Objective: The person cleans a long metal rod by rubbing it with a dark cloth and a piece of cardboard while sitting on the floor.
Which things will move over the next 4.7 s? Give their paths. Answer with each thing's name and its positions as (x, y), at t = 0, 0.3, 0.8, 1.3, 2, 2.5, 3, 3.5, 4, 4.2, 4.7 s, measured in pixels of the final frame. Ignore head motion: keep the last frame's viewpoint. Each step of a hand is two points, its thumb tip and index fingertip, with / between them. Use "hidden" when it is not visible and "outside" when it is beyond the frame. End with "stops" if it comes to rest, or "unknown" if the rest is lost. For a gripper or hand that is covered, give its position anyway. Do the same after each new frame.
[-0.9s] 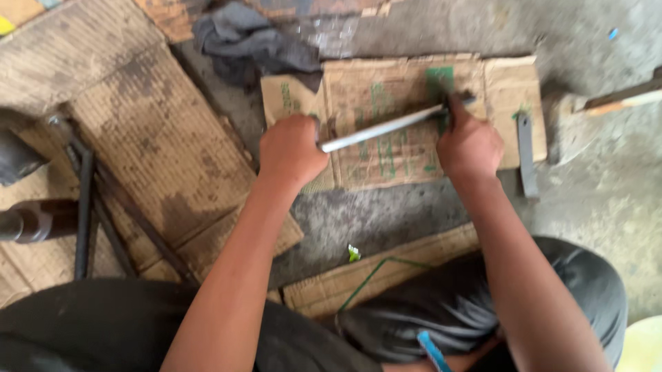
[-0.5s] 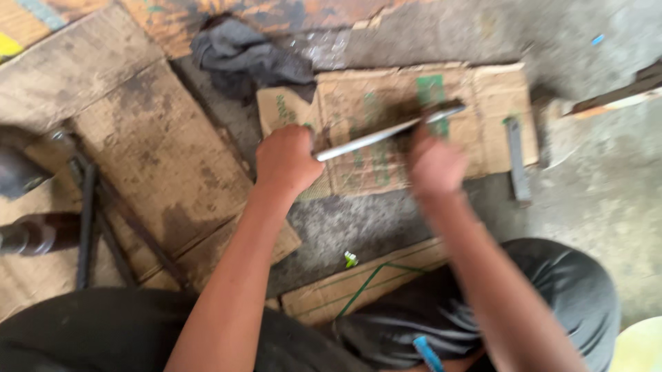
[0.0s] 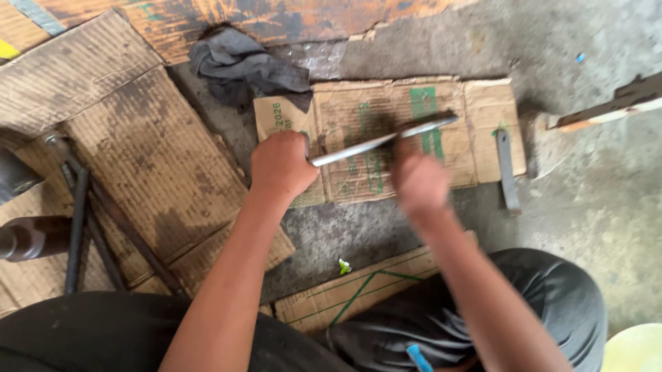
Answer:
long silver metal rod: (372, 144) (374, 140) (374, 144) (376, 139) (380, 132) stops
small dark abrasive piece: (398, 143) (381, 134) (401, 141) (420, 124) (356, 139) (456, 106) (432, 120) (416, 126) (418, 123) (421, 127) (439, 120)
left hand: (311, 170)/(301, 162) (313, 167)/(302, 159) (312, 167)/(301, 158) (313, 166)/(301, 160) (312, 159)/(302, 153) (317, 162)/(304, 158) (318, 163)/(304, 157) (312, 152)/(312, 155) (313, 158)/(313, 157) (312, 164)/(312, 159) (319, 164)/(309, 156)
right hand: (411, 157)/(412, 126) (392, 161)/(386, 124) (410, 153)/(416, 150) (417, 147)/(431, 147) (354, 167)/(349, 130) (459, 121)/(464, 114) (426, 148)/(434, 115) (413, 146)/(424, 118) (422, 146)/(427, 110) (420, 155)/(429, 116) (436, 152)/(443, 114)

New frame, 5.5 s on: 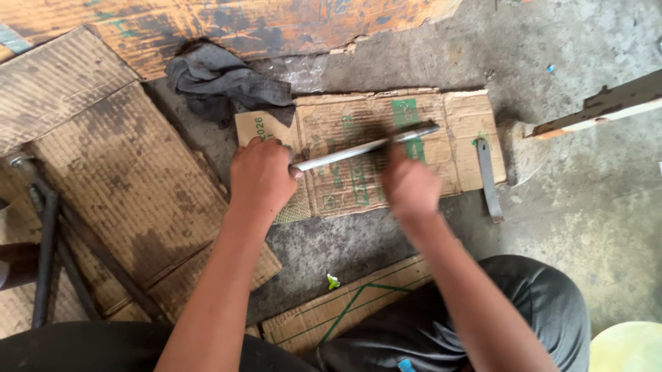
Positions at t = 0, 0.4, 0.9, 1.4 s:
small dark abrasive piece: (392, 143) (411, 134) (398, 136) (361, 146)
right hand: (399, 157)/(404, 128) (400, 155)/(411, 134) (401, 163)/(405, 125) (379, 173)/(378, 144)

